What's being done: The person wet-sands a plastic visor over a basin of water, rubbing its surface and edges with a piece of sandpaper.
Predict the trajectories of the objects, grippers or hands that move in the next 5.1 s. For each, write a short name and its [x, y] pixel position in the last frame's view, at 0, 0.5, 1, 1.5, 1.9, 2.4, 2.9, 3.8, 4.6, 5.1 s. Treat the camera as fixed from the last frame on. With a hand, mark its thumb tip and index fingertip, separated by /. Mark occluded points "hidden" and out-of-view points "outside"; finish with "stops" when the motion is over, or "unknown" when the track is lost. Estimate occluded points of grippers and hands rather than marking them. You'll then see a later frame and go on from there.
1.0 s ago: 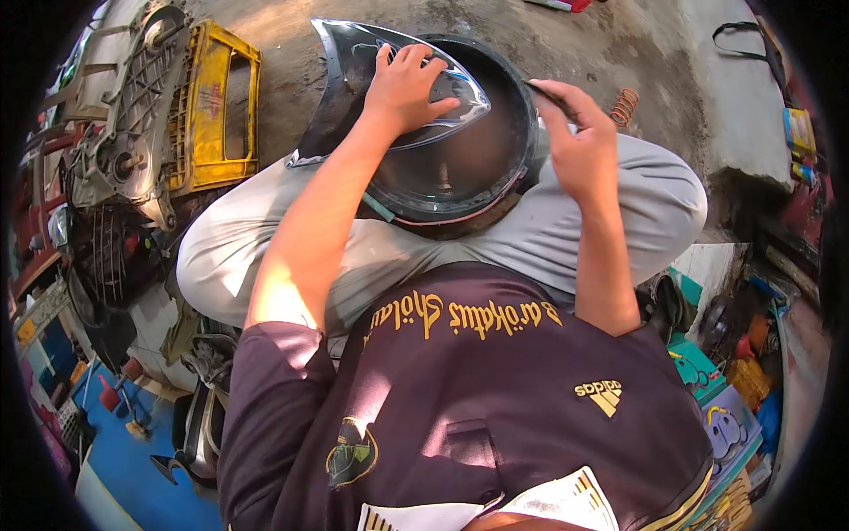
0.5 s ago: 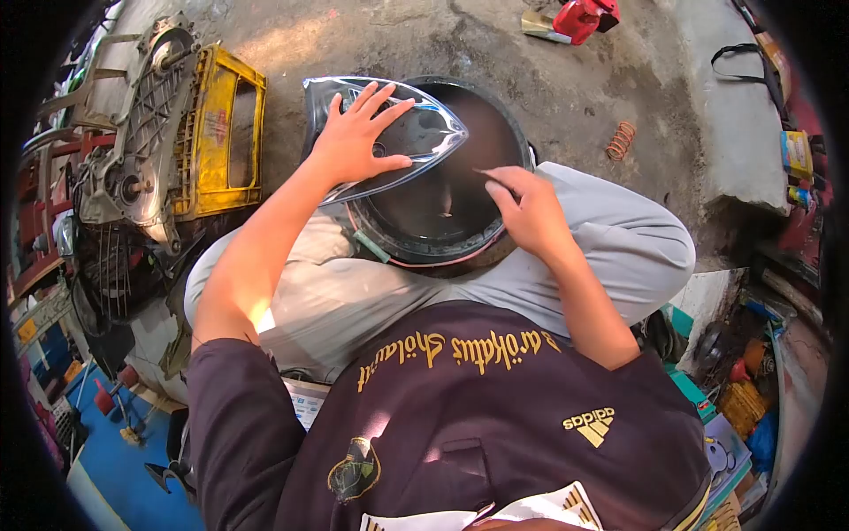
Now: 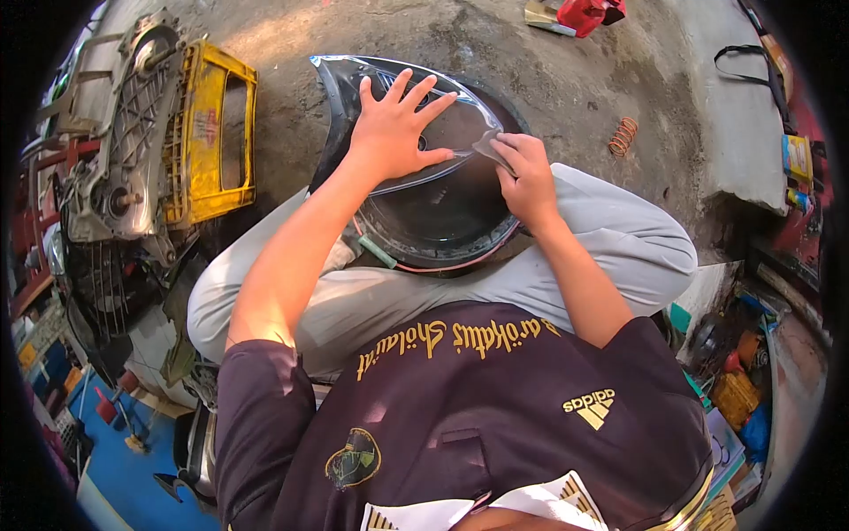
dark plastic visor with chrome edges: [391, 122] [424, 110] [426, 113] [423, 118] [421, 119] [420, 125] [420, 123] [421, 125] [418, 129] [420, 120]
small piece of sandpaper: [492, 149] [493, 144] [499, 139] [552, 126] [506, 138] [486, 148] [487, 153] [491, 154] [511, 149] [507, 109]
left hand: [446, 152]/[456, 96] [475, 133]/[484, 81] [475, 136]/[486, 85] [476, 135]/[484, 87] [474, 134]/[485, 86] [467, 145]/[482, 99] [467, 147]/[482, 99] [469, 146]/[482, 98] stops
right hand: [500, 165]/[494, 141] [510, 152]/[506, 129] [514, 143]/[514, 129] [546, 125]/[550, 114] [503, 139]/[504, 127] [498, 154]/[495, 140] [499, 157]/[498, 145] [504, 154]/[505, 144] [509, 148]/[509, 138] [506, 109]/[506, 101]

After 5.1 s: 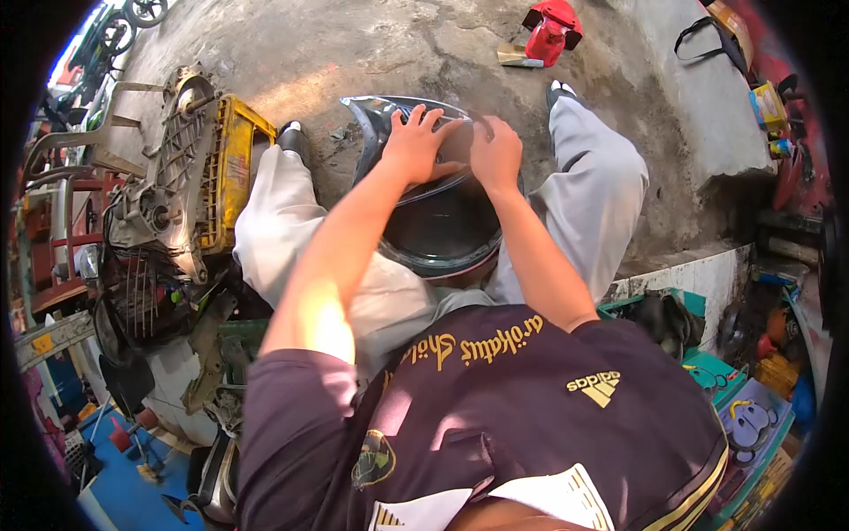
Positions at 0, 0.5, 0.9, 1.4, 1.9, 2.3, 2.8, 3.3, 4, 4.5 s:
small piece of sandpaper: [479, 126] [472, 150] [527, 107] [498, 127] [478, 142] [478, 143] [479, 141] [481, 139] [492, 127] [496, 111]
left hand: [455, 168]/[458, 120] [423, 174]/[449, 124] [431, 160]/[454, 112] [442, 146]/[463, 105] [443, 147]/[464, 105] [451, 154]/[473, 107] [454, 156]/[476, 108] [452, 155]/[477, 108] [457, 150]/[476, 108] [457, 148]/[455, 112]
right hand: [477, 126]/[477, 120] [470, 159]/[475, 142] [514, 114]/[513, 100] [488, 137]/[483, 129] [491, 150]/[486, 142] [492, 149]/[485, 140] [501, 146]/[489, 132] [496, 142]/[486, 136] [497, 137]/[491, 136] [492, 115]/[489, 109]

